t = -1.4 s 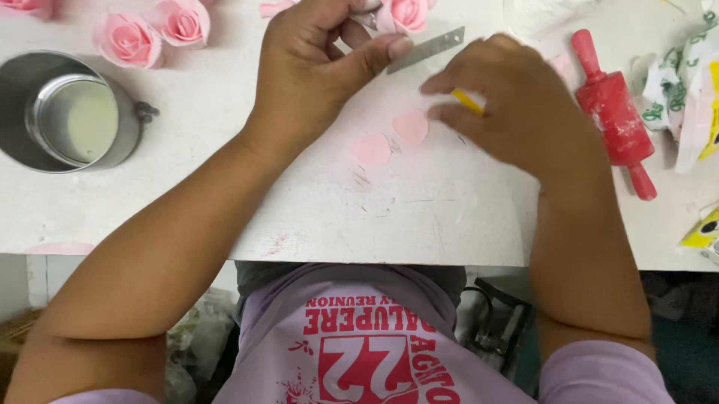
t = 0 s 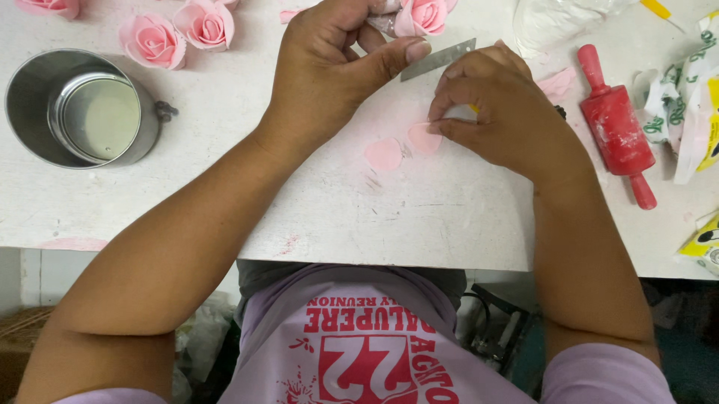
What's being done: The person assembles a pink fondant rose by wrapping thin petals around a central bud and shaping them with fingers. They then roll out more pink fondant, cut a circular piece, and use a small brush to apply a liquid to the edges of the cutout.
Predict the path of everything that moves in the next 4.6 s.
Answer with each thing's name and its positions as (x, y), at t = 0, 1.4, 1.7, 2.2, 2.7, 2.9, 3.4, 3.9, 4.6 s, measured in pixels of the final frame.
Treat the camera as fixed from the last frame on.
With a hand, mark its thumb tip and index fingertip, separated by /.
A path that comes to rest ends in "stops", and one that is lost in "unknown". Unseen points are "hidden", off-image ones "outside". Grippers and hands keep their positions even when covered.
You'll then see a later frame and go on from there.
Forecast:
pink fondant rose: (425, 15) (448, 77) (451, 78) (428, 33) (422, 33) (434, 61) (442, 89) (434, 103) (446, 85)
thin pink fondant petal: (424, 137) (471, 95) (472, 98) (449, 69) (458, 66) (457, 82) (458, 92) (453, 106) (469, 88)
left hand: (425, 46)/(408, 30) (446, 105)/(442, 70) (447, 107)/(444, 72) (432, 65)/(410, 52) (417, 55)/(413, 45) (423, 81)/(426, 55) (424, 96)/(433, 66) (406, 107)/(420, 83) (421, 97)/(438, 61)
right hand: (431, 131)/(434, 123) (483, 60)/(474, 63) (482, 61)/(474, 73) (477, 56)/(439, 35) (480, 59)/(469, 48) (479, 77)/(457, 74) (469, 89)/(447, 82) (460, 94)/(432, 99) (478, 74)/(461, 83)

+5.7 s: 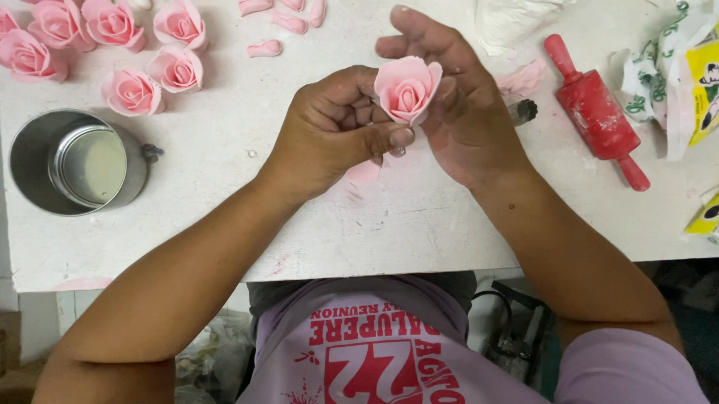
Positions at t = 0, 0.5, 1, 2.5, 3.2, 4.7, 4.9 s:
pink fondant rose: (407, 92) (405, 86) (403, 85) (410, 92) (415, 94) (393, 58) (401, 57)
left hand: (411, 138)/(399, 108) (408, 128)/(405, 102) (410, 127)/(407, 107) (413, 122)/(390, 92) (416, 126)/(394, 97) (403, 104)/(379, 61) (398, 111)/(400, 75)
right hand: (452, 93)/(400, 21) (442, 77)/(388, 26) (441, 91)/(387, 27) (431, 66)/(438, 84) (437, 61)/(436, 79) (402, 91)/(384, 88) (416, 85)/(389, 89)

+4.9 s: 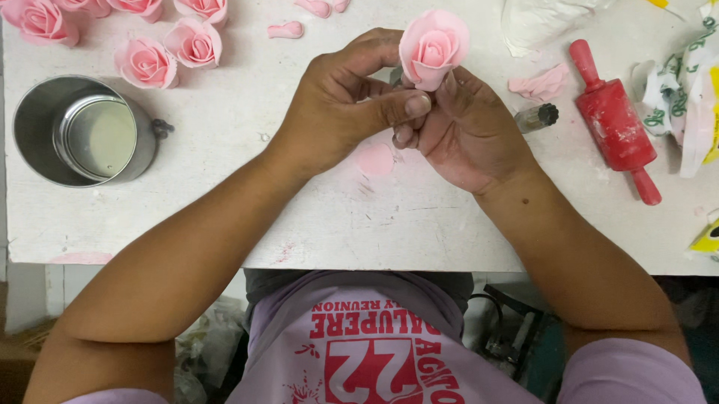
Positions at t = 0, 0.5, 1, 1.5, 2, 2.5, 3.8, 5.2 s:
pink fondant rose: (433, 49) (405, 35) (374, 18) (382, 19) (378, 15) (379, 20) (415, 91) (422, 97)
thin pink fondant petal: (375, 159) (375, 159) (375, 159) (374, 166) (375, 167) (376, 170) (432, 101) (440, 98)
left hand: (425, 105)/(432, 67) (359, 19)/(347, 1) (381, 37)/(377, 20) (387, 48)/(381, 26) (381, 40)/(376, 24) (384, 40)/(383, 21) (406, 104)/(399, 68) (400, 95)/(415, 68)
right hand: (445, 79)/(415, 82) (399, 171)/(384, 133) (390, 172)/(380, 147) (387, 167)/(392, 161) (388, 171)/(391, 154) (391, 167)/(394, 158) (450, 66)/(431, 71) (467, 64)/(431, 72)

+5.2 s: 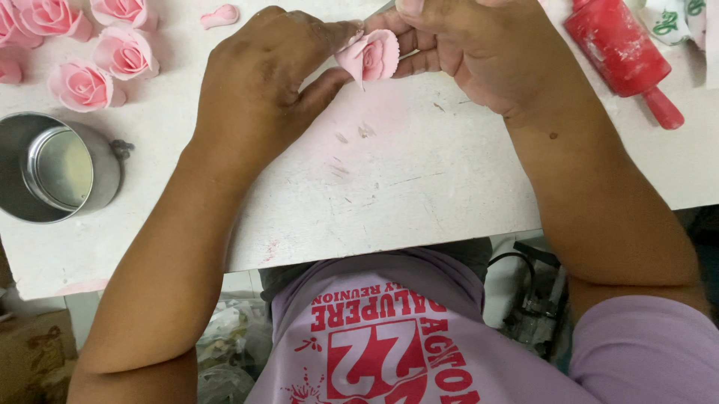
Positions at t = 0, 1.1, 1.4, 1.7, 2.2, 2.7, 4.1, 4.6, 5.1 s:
pink fondant rose: (368, 56) (340, 7) (342, 7) (342, 7) (333, 6) (348, 20) (334, 3) (348, 13) (376, 30)
left hand: (348, 59)/(352, 25) (354, 47)/(351, 31) (360, 53)/(353, 30) (362, 54)/(354, 38) (361, 53)/(355, 24) (369, 66)/(370, 49) (346, 42)/(361, 38) (362, 56)/(341, 13) (363, 67)/(356, 25)
right hand: (403, 5)/(371, 25) outside (365, 25)/(383, 14) (363, 27)/(379, 18) (370, 24)/(383, 16) (384, 15)/(367, 17) (395, 18)/(351, 18) outside/(419, 3) (397, 5)/(403, 35)

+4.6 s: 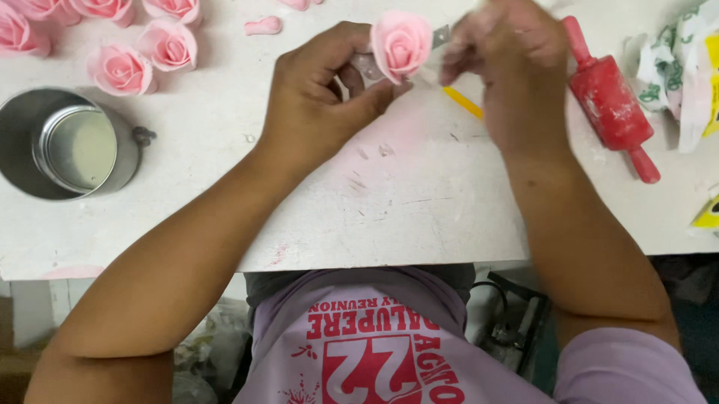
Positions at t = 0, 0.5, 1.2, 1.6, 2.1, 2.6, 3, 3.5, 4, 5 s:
pink fondant rose: (401, 45) (421, 64) (418, 59) (424, 67) (423, 67) (427, 69) (424, 64) (422, 62) (426, 66) (417, 54)
left hand: (405, 84)/(395, 45) (402, 93)/(406, 56) (411, 90)/(410, 58) (413, 99)/(414, 61) (414, 100)/(418, 65) (414, 102)/(414, 59) (413, 97)/(413, 58) (411, 94)/(411, 61) (412, 98)/(413, 62) (412, 89)/(409, 62)
right hand: (480, 25)/(461, 46) (446, 46)/(443, 71) (449, 43)/(444, 64) (450, 142)/(438, 54) (432, 145)/(415, 70) (437, 126)/(427, 38) (464, 100)/(457, 43) (455, 94)/(452, 39) (444, 102)/(441, 36) (445, 109)/(437, 61)

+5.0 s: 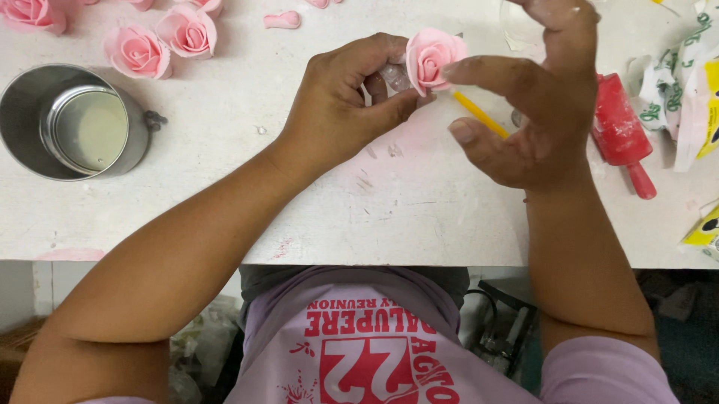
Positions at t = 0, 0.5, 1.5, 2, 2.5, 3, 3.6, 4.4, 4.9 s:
pink fondant rose: (435, 59) (432, 54) (422, 42) (426, 49) (434, 64) (430, 71) (427, 55) (437, 72) (432, 72)
left hand: (427, 94)/(426, 66) (427, 89)/(423, 67) (423, 80)/(417, 36) (429, 89)/(424, 56) (429, 104)/(433, 69) (428, 115)/(429, 101) (431, 91)/(449, 65) (426, 106)/(431, 70) (428, 105)/(429, 75)
right hand: (461, 114)/(455, 68) (469, 105)/(468, 55) (464, 54)/(407, 70) (443, 73)/(400, 76) (439, 90)/(410, 89) (439, 98)/(408, 106) (459, 92)/(394, 71) (442, 93)/(383, 78) (452, 68)/(430, 45)

